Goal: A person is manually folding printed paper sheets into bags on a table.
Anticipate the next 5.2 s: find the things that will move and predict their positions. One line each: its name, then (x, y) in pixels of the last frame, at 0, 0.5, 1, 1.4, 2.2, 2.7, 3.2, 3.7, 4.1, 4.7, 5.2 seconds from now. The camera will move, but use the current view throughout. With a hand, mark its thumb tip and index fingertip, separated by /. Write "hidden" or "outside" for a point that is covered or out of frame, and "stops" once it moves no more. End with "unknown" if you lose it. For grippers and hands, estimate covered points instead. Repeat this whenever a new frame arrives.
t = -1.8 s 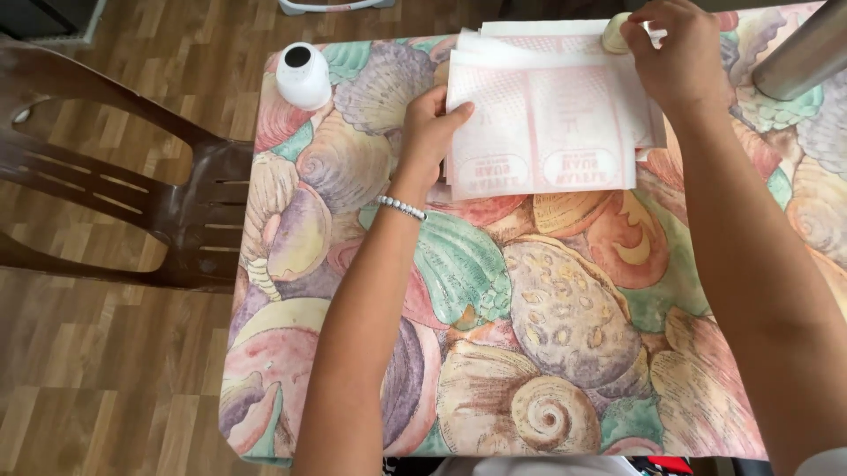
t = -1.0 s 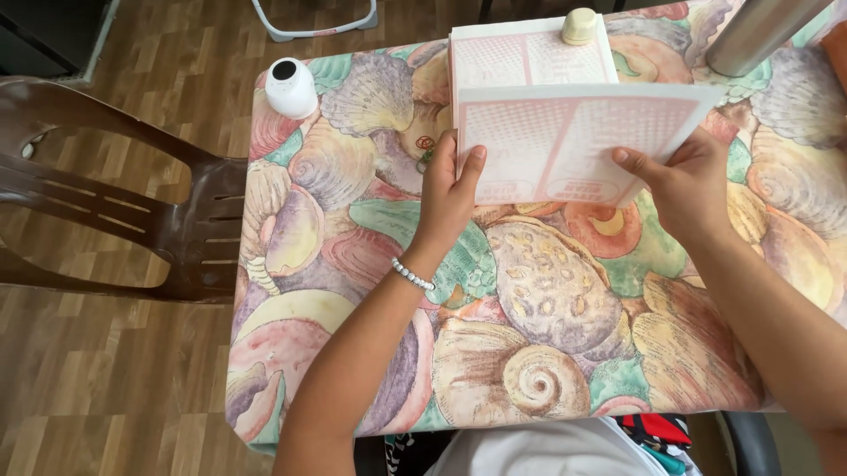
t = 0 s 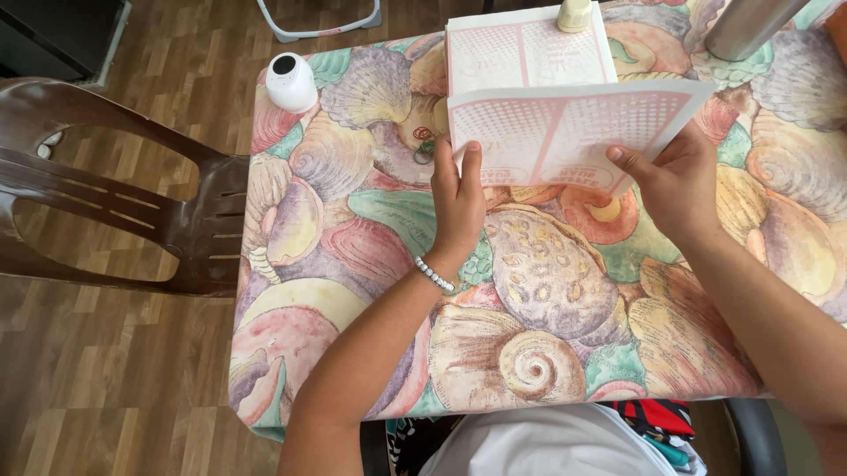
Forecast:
printed Waffle Haus paper sheet: (559, 136) (557, 136) (547, 141) (579, 193) (558, 270) stops
left hand: (471, 146)/(473, 139) (471, 147)/(477, 141) (473, 149)/(473, 129) (489, 196)/(502, 192) (474, 212)/(479, 208) (473, 213)/(479, 214) (474, 216)/(488, 219) (473, 221)/(482, 225) (472, 223)/(477, 227) (486, 228)/(507, 204) (487, 240)/(508, 210)
right hand: (611, 148)/(631, 130) (609, 150)/(621, 137) (529, 125)/(571, 58) (556, 118)/(561, 128) (527, 210)/(519, 205) (537, 207)/(533, 208) (536, 214)/(532, 213) (535, 218)/(535, 217) (535, 222)/(522, 216) (536, 218)/(535, 220) (551, 215)/(555, 220)

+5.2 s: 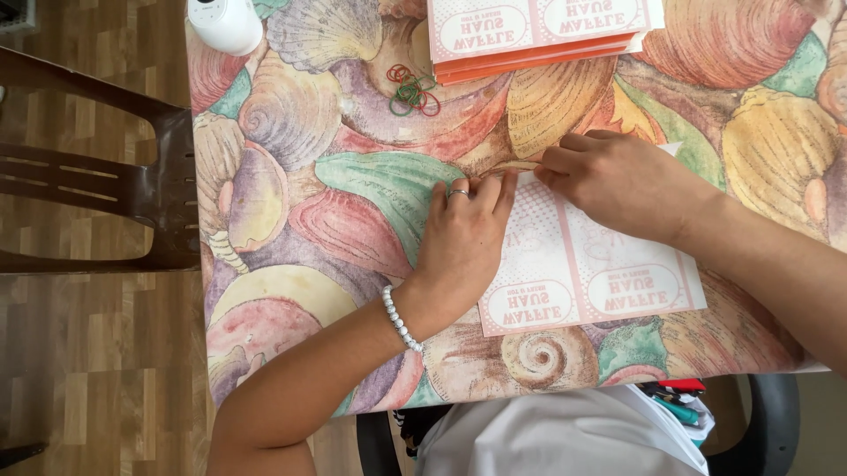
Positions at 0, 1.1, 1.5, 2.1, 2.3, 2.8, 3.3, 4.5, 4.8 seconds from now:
printed Waffle Haus paper sheet: (572, 245) (570, 249) (569, 245) (568, 246) (569, 246) (566, 251) (565, 249) (624, 109) (560, 141)
left hand: (483, 211)/(507, 172) (514, 207)/(534, 169) (532, 205)/(534, 185) (537, 200)/(575, 163) (537, 198)/(571, 164) (477, 210)/(501, 174) (486, 218)/(490, 189) (535, 138)/(539, 121) (533, 141)/(533, 137)
right hand: (562, 176)/(565, 181) (588, 173)/(589, 180) (625, 176)/(602, 171) (656, 169)/(639, 173) (695, 159)/(674, 167) (638, 164)/(634, 173) (609, 174)/(601, 176) outside (487, 62)/(502, 12)

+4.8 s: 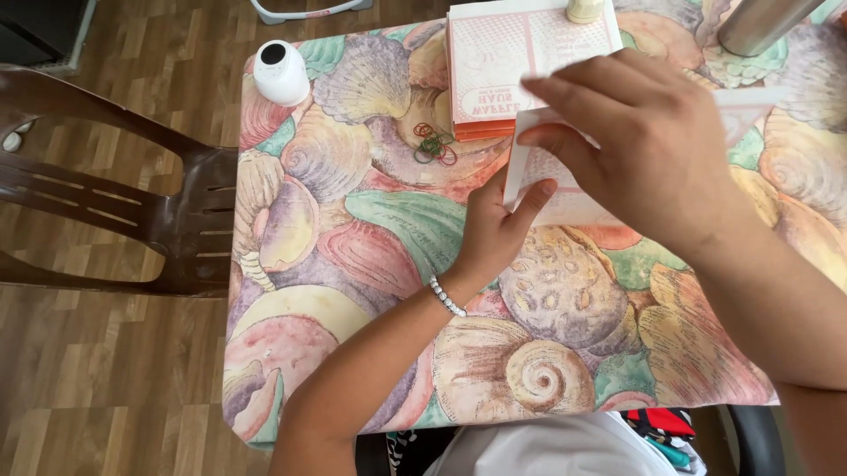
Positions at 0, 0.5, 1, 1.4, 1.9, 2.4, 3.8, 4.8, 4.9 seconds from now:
printed Waffle Haus paper sheet: (569, 185) (585, 270) (560, 274) (560, 275) (563, 277) stops
left hand: (549, 183)/(546, 182) (485, 208)/(479, 199) (492, 241)/(478, 211) (492, 243)/(476, 208) (494, 241)/(481, 209) (493, 243)/(478, 210) (499, 242)/(516, 201) (509, 232)/(529, 205) (512, 233)/(532, 205)
right hand: (526, 120)/(538, 88) (505, 173)/(502, 168) (486, 204)/(483, 192) (491, 203)/(486, 195) (519, 211)/(518, 213) (522, 212)/(525, 219) (580, 214)/(581, 214) (636, 200)/(621, 196) (602, 204)/(579, 198)

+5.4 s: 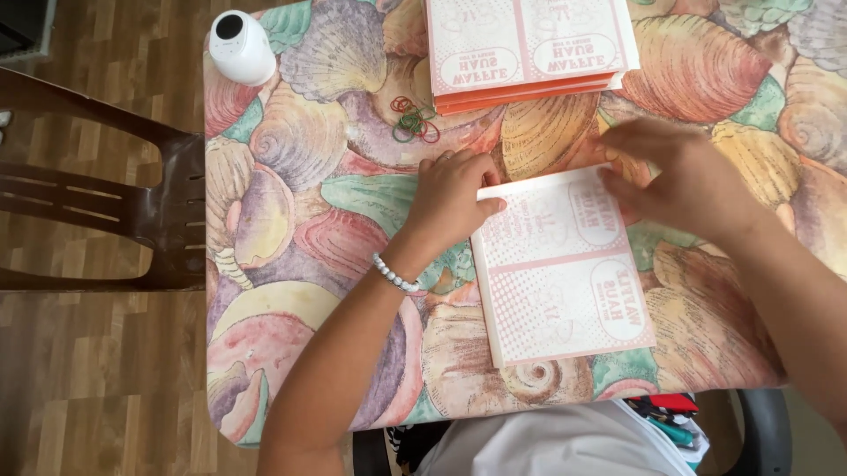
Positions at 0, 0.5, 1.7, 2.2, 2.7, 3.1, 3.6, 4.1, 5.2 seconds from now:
printed Waffle Haus paper sheet: (556, 262) (596, 152) (552, 221) (624, 213) (628, 205) (626, 204) (623, 213) (613, 217) (599, 234)
left hand: (504, 204)/(494, 189) (502, 180)/(500, 149) (529, 173)/(536, 152) (565, 217)/(553, 182) (553, 204)/(536, 201) (553, 203)/(547, 184) (549, 198)/(530, 190) (548, 218)/(540, 220) (558, 218)/(561, 182)
right hand: (607, 180)/(592, 150) (620, 157)/(620, 134) (610, 246)/(608, 94) (616, 202)/(626, 150) (610, 194)/(641, 174) (618, 182)/(648, 173) (616, 193)/(638, 189) (624, 202)/(677, 158) (642, 266)/(645, 228)

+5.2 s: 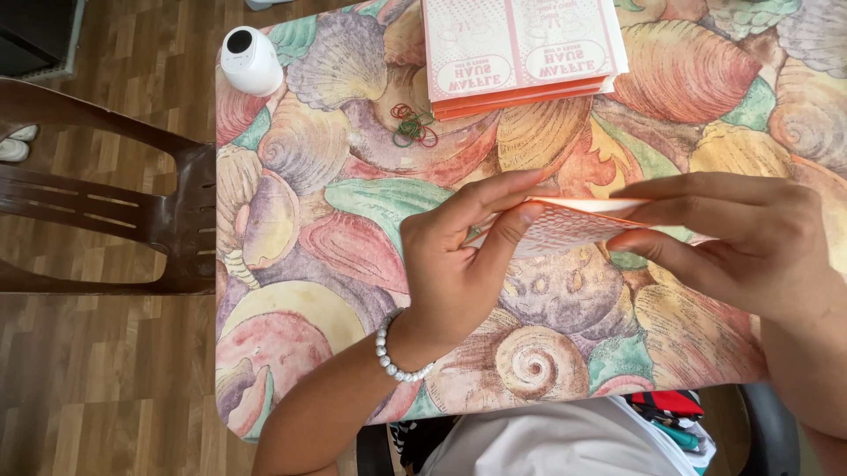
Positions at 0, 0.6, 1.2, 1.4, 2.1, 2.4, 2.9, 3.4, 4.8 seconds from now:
printed Waffle Haus paper sheet: (576, 225) (581, 255) (575, 270) (577, 270) (583, 240) (584, 217) (553, 178) (574, 179) (575, 187)
left hand: (534, 209)/(535, 175) (539, 210)/(549, 198) (538, 223)/(549, 203) (538, 221)/(547, 213) (520, 199)/(527, 191) (520, 194)/(531, 188) (494, 173)/(489, 169) (467, 165)/(472, 173) (529, 227)/(527, 171)
right hand: (621, 256)/(623, 220) (644, 263)/(649, 251) (652, 291)/(653, 275) (650, 291)/(639, 253) (663, 208)/(677, 162) (665, 183)/(675, 166) (523, 177)/(538, 128) (536, 230)/(545, 226) (625, 222)/(616, 215)

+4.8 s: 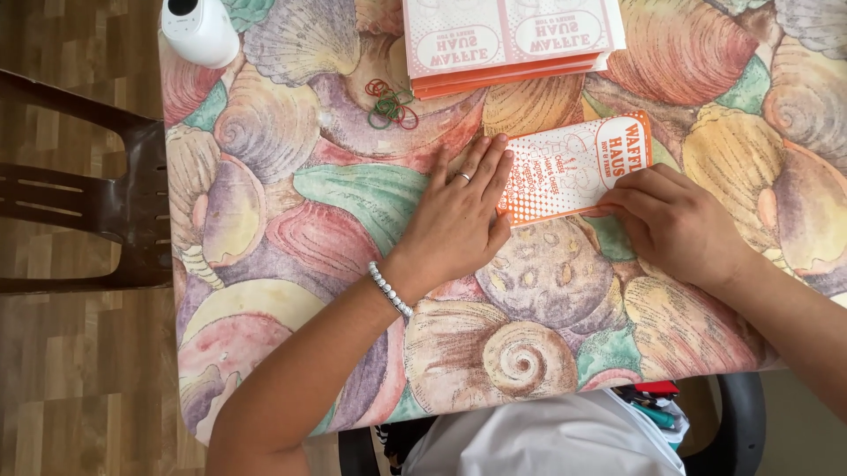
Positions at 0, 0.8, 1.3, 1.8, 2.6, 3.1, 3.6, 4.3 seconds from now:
left hand: (514, 215)/(513, 154) (515, 219)/(512, 156) (516, 219)/(511, 156) (515, 220)/(511, 155) (510, 221)/(512, 152) (514, 219)/(521, 160) (514, 221)/(529, 164) (474, 148)/(497, 145)
right hand: (613, 208)/(604, 202) (649, 207)/(619, 197) (653, 205)/(620, 196) (649, 205)/(620, 197) (549, 157)/(531, 145) (643, 127)/(633, 116) (622, 209)/(615, 206) (611, 149)/(619, 116)

